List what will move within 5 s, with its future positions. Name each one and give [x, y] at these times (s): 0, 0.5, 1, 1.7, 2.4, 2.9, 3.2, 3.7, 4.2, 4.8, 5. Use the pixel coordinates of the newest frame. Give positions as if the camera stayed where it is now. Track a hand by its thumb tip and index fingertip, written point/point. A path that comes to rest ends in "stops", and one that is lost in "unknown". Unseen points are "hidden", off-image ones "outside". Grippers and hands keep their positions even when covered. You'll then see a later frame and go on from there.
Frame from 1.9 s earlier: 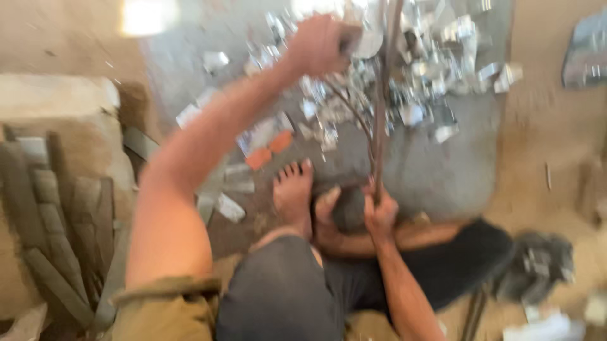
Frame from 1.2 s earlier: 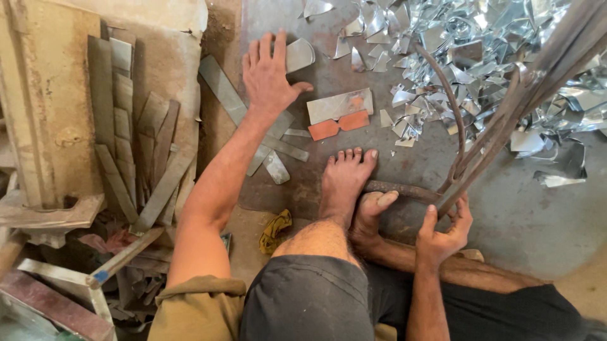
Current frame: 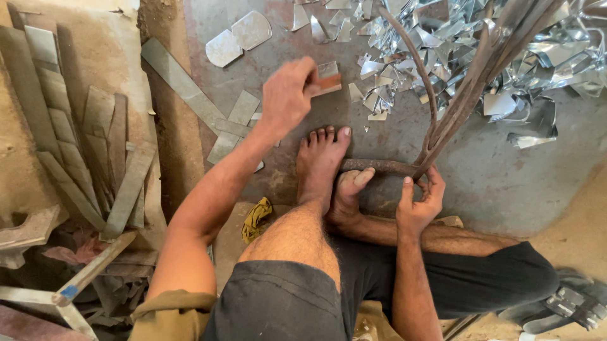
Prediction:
large iron shears: [467, 90] [469, 89] [469, 89] [481, 87] stops
orange notched template: [318, 86] [313, 81] [314, 86] [371, 153] [378, 158] [374, 158] [369, 157] [317, 89] [328, 89] [380, 160] [385, 160]
stack of rectangular metal blanks: [321, 75] [315, 82] [316, 77] [375, 157] [382, 163] [378, 163] [374, 163] [313, 85] [305, 88] stops
left hand: [319, 93]/[312, 77] [312, 94]/[305, 70] [311, 93]/[307, 78] [368, 180]/[390, 125] [372, 191]/[399, 130] [367, 188]/[395, 135] [364, 185]/[387, 131] [305, 112]/[319, 65] [322, 127]/[334, 73] [378, 187]/[400, 136] [380, 189]/[401, 139]
right hand: [408, 178]/[429, 166] [409, 178]/[428, 165] [411, 178]/[433, 166] [366, 154]/[395, 101] [376, 171]/[406, 109] [374, 171]/[404, 110] [369, 165]/[399, 109] [369, 163]/[399, 117] [360, 174]/[396, 127] [352, 199]/[408, 148] [352, 196]/[411, 146]

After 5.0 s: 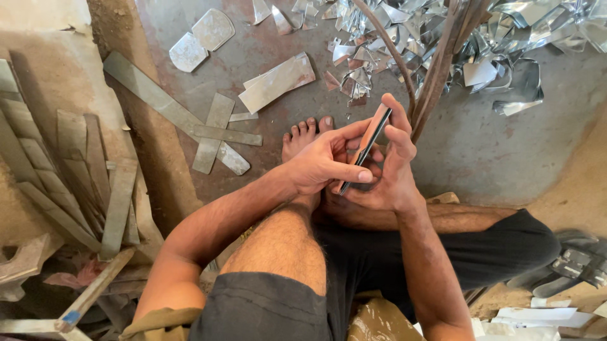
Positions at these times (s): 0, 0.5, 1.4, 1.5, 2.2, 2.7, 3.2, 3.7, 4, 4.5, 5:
large iron shears: [438, 71] [438, 71] [438, 71] [438, 71] [438, 71] [438, 71] [438, 71] [447, 43] [448, 56] [450, 49] [448, 54]
orange notched template: [364, 147] [364, 151] [371, 151] [371, 152] [396, 135] [405, 135] [420, 113] outside outside outside outside
left hand: [364, 177]/[382, 123] [357, 178]/[377, 114] [361, 183]/[382, 116] [364, 185]/[386, 114] [377, 177]/[419, 87] [388, 146]/[414, 100] [400, 133]/[435, 76] outside outside outside outside
right hand: [338, 188]/[387, 130] [337, 191]/[387, 134] [342, 195]/[394, 139] [340, 195]/[390, 140] [402, 132]/[405, 122] [412, 131]/[414, 123] [421, 116]/[425, 109] [374, 195]/[390, 182] [375, 196]/[384, 192] [382, 191]/[386, 180] [382, 172]/[412, 143]

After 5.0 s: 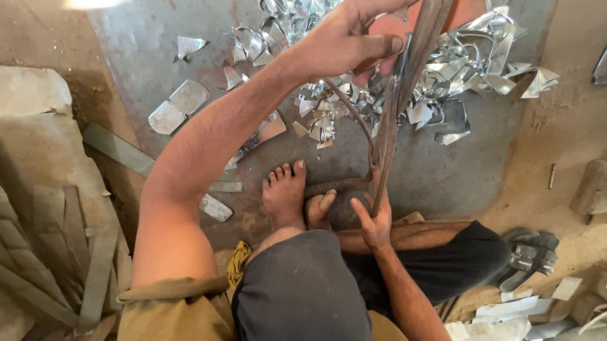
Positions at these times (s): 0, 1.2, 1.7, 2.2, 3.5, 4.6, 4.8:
orange notched template: [417, 24] [424, 25] [414, 34] [415, 31] [346, 156] [380, 167] [379, 166]
left hand: [397, 42]/outside [392, 48]/outside [394, 55]/[421, 3] [391, 49]/[412, 13] [352, 165]/[354, 145] [373, 219]/[398, 130] [376, 204]/[394, 134]
right hand: [355, 201]/[376, 173] [362, 203]/[377, 173] [361, 211]/[372, 187] [359, 210]/[353, 201] [350, 171]/[356, 164] [388, 163]/[390, 153] [386, 163]/[385, 151]

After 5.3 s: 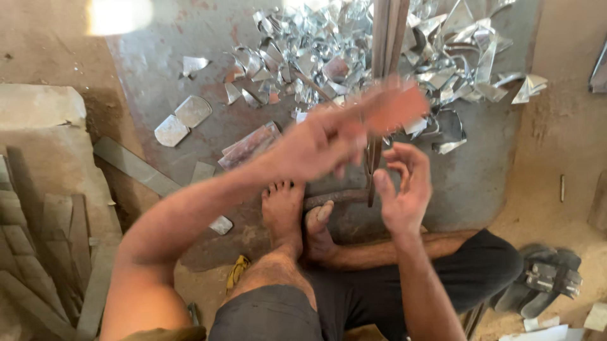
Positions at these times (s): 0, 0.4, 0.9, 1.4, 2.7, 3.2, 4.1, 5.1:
large iron shears: [381, 76] [381, 102] [380, 114] [386, 107] [390, 114] [390, 114] [379, 116] [379, 116]
orange notched template: [379, 114] [382, 6] [399, 33] [404, 30] [403, 34] [400, 46] [313, 52] [252, 150]
left hand: [359, 130]/[381, 79] [366, 25]/[382, 7] [381, 53]/[401, 6] [385, 54]/[406, 4] [386, 55]/[407, 12] [381, 68]/[403, 23] [325, 34]/outside [213, 146]/[212, 119]
right hand: [375, 175]/[393, 155] [352, 242]/[355, 221] [354, 236]/[352, 218] [357, 222]/[373, 192] [365, 210]/[373, 185] [361, 223]/[372, 191] [363, 226]/[398, 204] [295, 171]/[300, 154]

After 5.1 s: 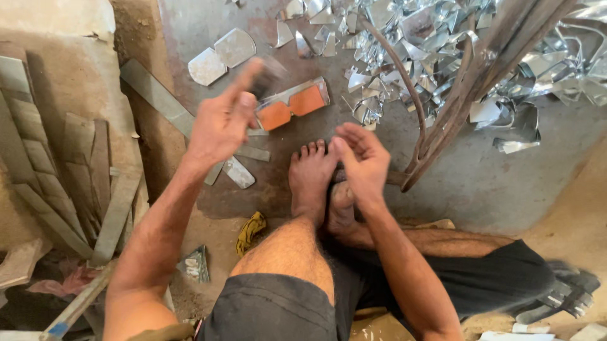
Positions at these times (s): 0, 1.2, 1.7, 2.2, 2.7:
large iron shears: [460, 99] [460, 99] [432, 82] [440, 57] [456, 58]
notched rectangular metal sheet: [258, 81] [291, 128] [247, 136] outside hidden
left hand: [254, 96]/[257, 62] [280, 134]/[288, 115] [225, 150]/[225, 125] outside outside
right hand: [335, 140]/[343, 121] [403, 161]/[438, 151] [398, 138]/[402, 132] [385, 139]/[391, 137] [387, 153]/[392, 143]

